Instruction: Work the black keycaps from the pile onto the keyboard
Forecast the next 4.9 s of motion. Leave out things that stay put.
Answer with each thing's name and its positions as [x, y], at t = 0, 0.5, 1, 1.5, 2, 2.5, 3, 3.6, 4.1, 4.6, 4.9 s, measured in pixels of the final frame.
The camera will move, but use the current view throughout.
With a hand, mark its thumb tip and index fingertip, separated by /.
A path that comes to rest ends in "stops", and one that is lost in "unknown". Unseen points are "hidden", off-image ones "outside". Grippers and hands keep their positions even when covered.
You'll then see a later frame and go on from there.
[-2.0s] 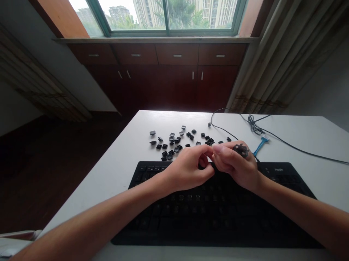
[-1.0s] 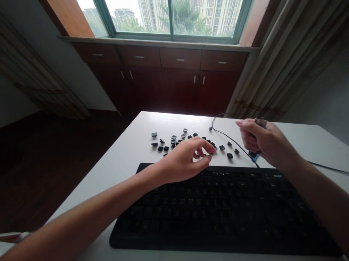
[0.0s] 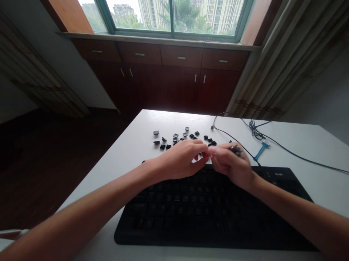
handful of black keycaps: [236, 150] [243, 113] [224, 136] [238, 135] [235, 136] [232, 138] [243, 140] [237, 131] [233, 133] stops
black keycap: [238, 150] [238, 150] [238, 150] [238, 150] [238, 150] [238, 150] [238, 150] [227, 137] [223, 138] stops
left hand: [207, 159]/[211, 161] [202, 153]/[206, 152] [204, 138]/[212, 138] stops
right hand: [216, 143]/[235, 168] [223, 116]/[231, 126] [217, 142]/[214, 141] [230, 143]/[227, 142] [229, 144]/[227, 141] [228, 144]/[224, 143] [241, 154]/[236, 148] [229, 139]/[225, 138] [226, 141]/[223, 138] [227, 140]/[221, 137] [223, 139]/[221, 137]

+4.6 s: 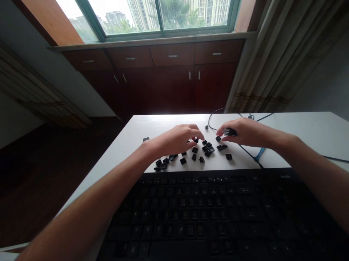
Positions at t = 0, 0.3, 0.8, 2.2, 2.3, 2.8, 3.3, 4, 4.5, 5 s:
handful of black keycaps: [230, 132] [229, 132] [225, 136] [222, 136] [222, 136] [223, 135] [222, 134] [223, 137] [233, 126] [246, 162]
black keycap: [196, 140] [197, 139] [199, 138] [199, 142] [198, 143] [198, 144] [196, 142] [196, 143] [198, 217] [196, 237]
left hand: [198, 144]/[205, 142] [198, 142]/[206, 141] [203, 140]/[203, 141] [198, 143]/[201, 141] [198, 143]/[202, 141] [196, 142]/[200, 142] [196, 140]/[201, 140] [198, 142]/[200, 142] [200, 212]/[210, 210] [201, 227]/[206, 223]
right hand: [223, 140]/[217, 137] [219, 140]/[217, 137] [219, 141]/[212, 140] [217, 142]/[212, 139] [216, 141]/[212, 139] [214, 143]/[216, 138] [215, 142]/[214, 138] [215, 144]/[212, 141] [218, 133]/[217, 131] [225, 169]/[226, 164]

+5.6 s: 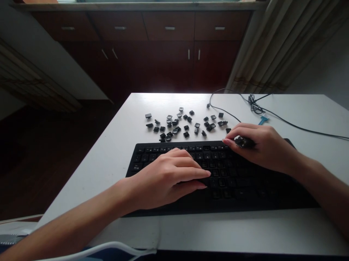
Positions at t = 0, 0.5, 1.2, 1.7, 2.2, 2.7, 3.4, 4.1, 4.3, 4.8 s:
handful of black keycaps: [244, 142] [242, 145] [242, 145] [247, 143] [246, 156] [243, 186] [235, 111] [204, 112] [201, 116] [201, 109]
left hand: [203, 185]/[213, 176] [201, 187]/[209, 188] [203, 192]/[213, 193] [204, 189]/[207, 194] [192, 150]/[195, 149] [186, 137]/[189, 138] [154, 113]/[156, 108] [157, 129]/[160, 128] [158, 131]/[162, 131] [158, 133]/[162, 134]
right hand: [228, 145]/[228, 144] [228, 146]/[226, 145] [228, 147]/[227, 146] [228, 145]/[236, 147] [230, 146]/[261, 177] [196, 173]/[237, 198] [206, 119]/[225, 132] [197, 116]/[191, 115] [194, 120]/[190, 119] [194, 113]/[188, 113]

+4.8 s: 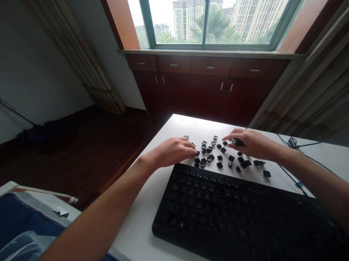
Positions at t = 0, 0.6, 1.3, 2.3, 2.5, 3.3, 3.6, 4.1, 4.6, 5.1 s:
handful of black keycaps: [237, 142] [235, 146] [258, 169] [257, 180] [259, 178] outside outside outside outside outside
black keycap: [223, 150] [224, 149] [232, 164] [229, 170] [232, 171] outside outside outside outside outside
left hand: [195, 156]/[198, 157] [196, 157]/[198, 157] [227, 169]/[231, 164] [226, 170]/[228, 163] [227, 167]/[228, 159] [224, 174]/[224, 169] [240, 192]/[241, 189] outside outside outside
right hand: [230, 145]/[223, 142] [225, 151]/[225, 148] [230, 171]/[233, 162] [234, 179]/[229, 167] [235, 177]/[232, 169] outside/[348, 192] outside outside outside outside

